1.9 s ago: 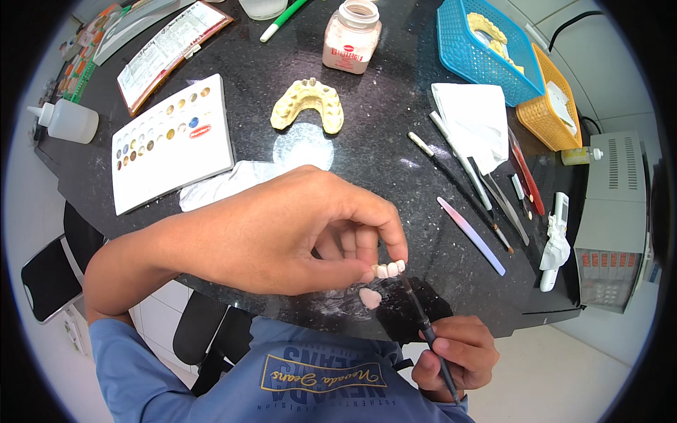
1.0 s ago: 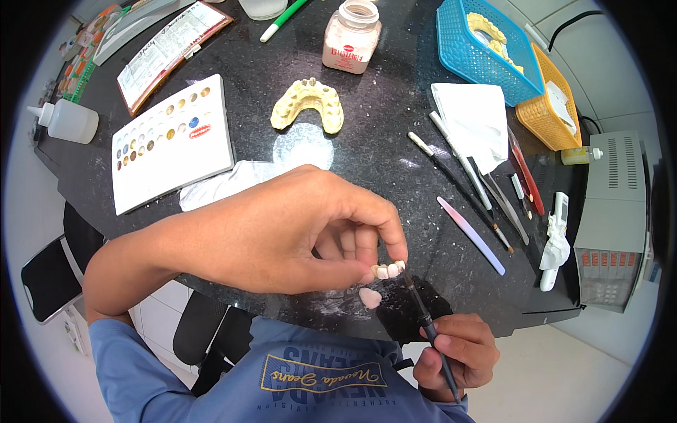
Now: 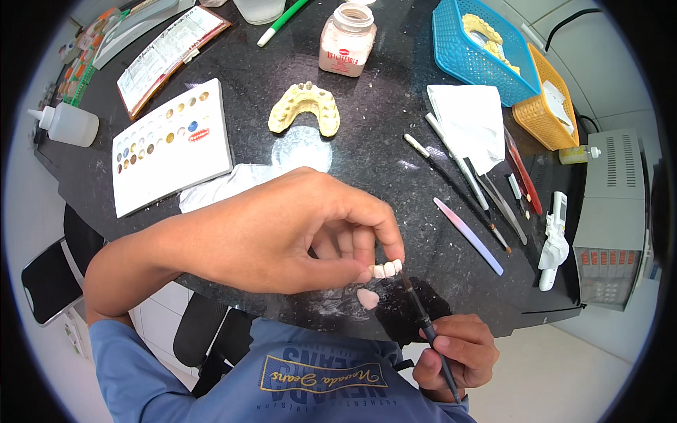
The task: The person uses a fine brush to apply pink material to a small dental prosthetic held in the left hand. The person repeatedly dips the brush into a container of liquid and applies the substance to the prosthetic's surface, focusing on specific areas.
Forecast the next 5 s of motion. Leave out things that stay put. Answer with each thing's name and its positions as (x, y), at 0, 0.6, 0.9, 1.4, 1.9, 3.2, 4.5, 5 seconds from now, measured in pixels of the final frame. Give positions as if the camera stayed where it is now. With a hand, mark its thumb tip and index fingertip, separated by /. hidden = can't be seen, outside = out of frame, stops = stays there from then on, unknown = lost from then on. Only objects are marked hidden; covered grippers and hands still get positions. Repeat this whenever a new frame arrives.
small white dental bridge: (386, 270) (387, 270) (387, 270) (387, 271) (384, 271) (379, 244) (338, 304) (336, 304)
dark-handled fine brush: (432, 337) (429, 337) (431, 337) (430, 338) (430, 338) (470, 344) (433, 346) (428, 347)
left hand: (352, 276)/(386, 262) (352, 279)/(387, 262) (351, 279)/(386, 263) (352, 279)/(385, 261) (353, 280)/(386, 260) (356, 259)/(361, 251) (321, 314)/(326, 306) (321, 313)/(324, 305)
right hand: (409, 346)/(437, 341) (407, 348)/(435, 341) (406, 348)/(435, 342) (407, 350)/(436, 343) (407, 349)/(436, 341) (447, 346)/(465, 323) (412, 343)/(426, 332) (407, 357)/(425, 345)

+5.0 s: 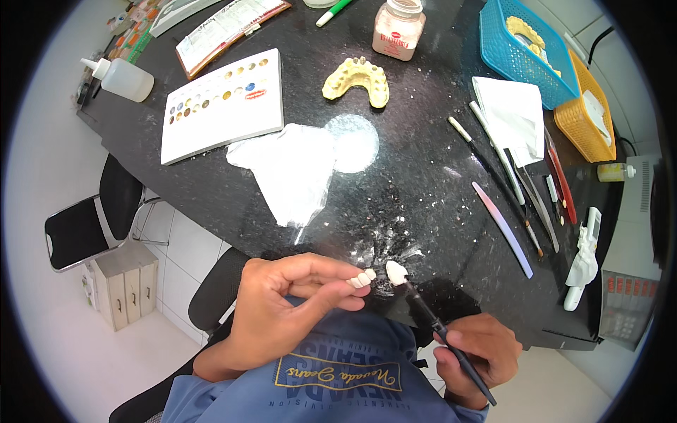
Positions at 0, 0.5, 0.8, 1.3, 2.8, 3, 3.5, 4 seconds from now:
dark-handled fine brush: (447, 339) (425, 341) (424, 340) (426, 340) (436, 341) stops
right hand: (424, 349)/(445, 336) (405, 351)/(430, 342) (403, 349)/(427, 339) (407, 349)/(429, 340) (417, 347)/(441, 338) stops

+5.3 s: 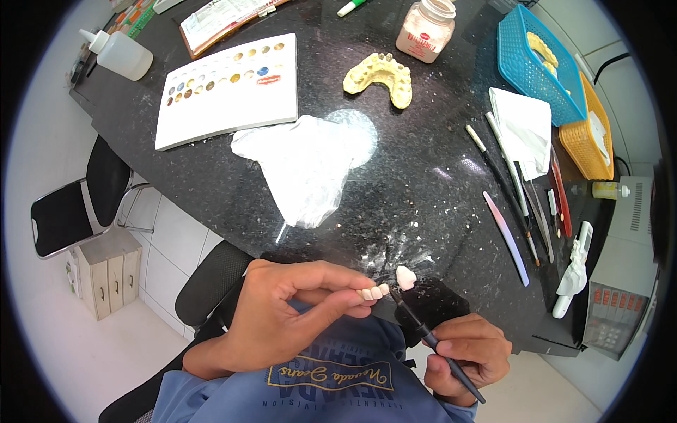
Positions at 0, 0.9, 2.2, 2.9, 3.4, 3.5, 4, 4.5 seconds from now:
small white dental bridge: (374, 293) (376, 288) (379, 289) (378, 289) (375, 282) (376, 279) (269, 209) (266, 208)
dark-handled fine brush: (436, 344) (434, 343) (439, 343) (447, 338) (512, 336) (582, 278) outside (429, 225)
left hand: (355, 297)/(360, 286) (355, 296)/(362, 284) (358, 297)/(365, 285) (357, 295)/(366, 283) (356, 290)/(364, 277) (355, 290)/(367, 276) (248, 223)/(278, 218) (241, 230)/(272, 225)
right hand: (415, 351)/(439, 342) (410, 352)/(437, 341) (414, 347)/(440, 339) (430, 355)/(455, 336) (478, 328)/(508, 315) (550, 273)/(580, 246) outside (371, 190)/(373, 162)

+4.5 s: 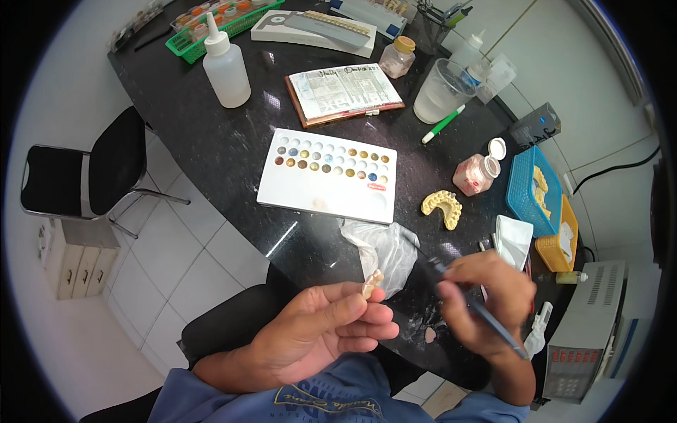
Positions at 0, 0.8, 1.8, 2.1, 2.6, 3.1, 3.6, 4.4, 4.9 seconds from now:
small white dental bridge: (371, 283) (404, 331) (405, 334) (405, 334) (404, 336) (404, 341) (406, 340) (460, 317) (464, 341)
dark-handled fine brush: (473, 304) (450, 383) (438, 378) (437, 378) (463, 380) (442, 381) (450, 380) (533, 263) (551, 297)
folded white tissue: (514, 239) (514, 239) (514, 239) (514, 239) (514, 239) (514, 239) (514, 239) (512, 240) (524, 276)
left hand: (348, 295)/(372, 295) (385, 341)/(403, 339) (387, 342)/(405, 340) (387, 342)/(406, 341) (390, 347)/(403, 342) (391, 346)/(400, 337) (390, 346)/(398, 337) (446, 323)/(454, 314) (452, 349)/(453, 347)
right hand: (443, 284)/(454, 272) (433, 382)/(453, 375) (415, 381)/(441, 373) (414, 381)/(440, 373) (441, 388)/(465, 378) (431, 380)/(443, 372) (438, 383)/(447, 373) (519, 253)/(529, 239) (517, 298)/(531, 275)

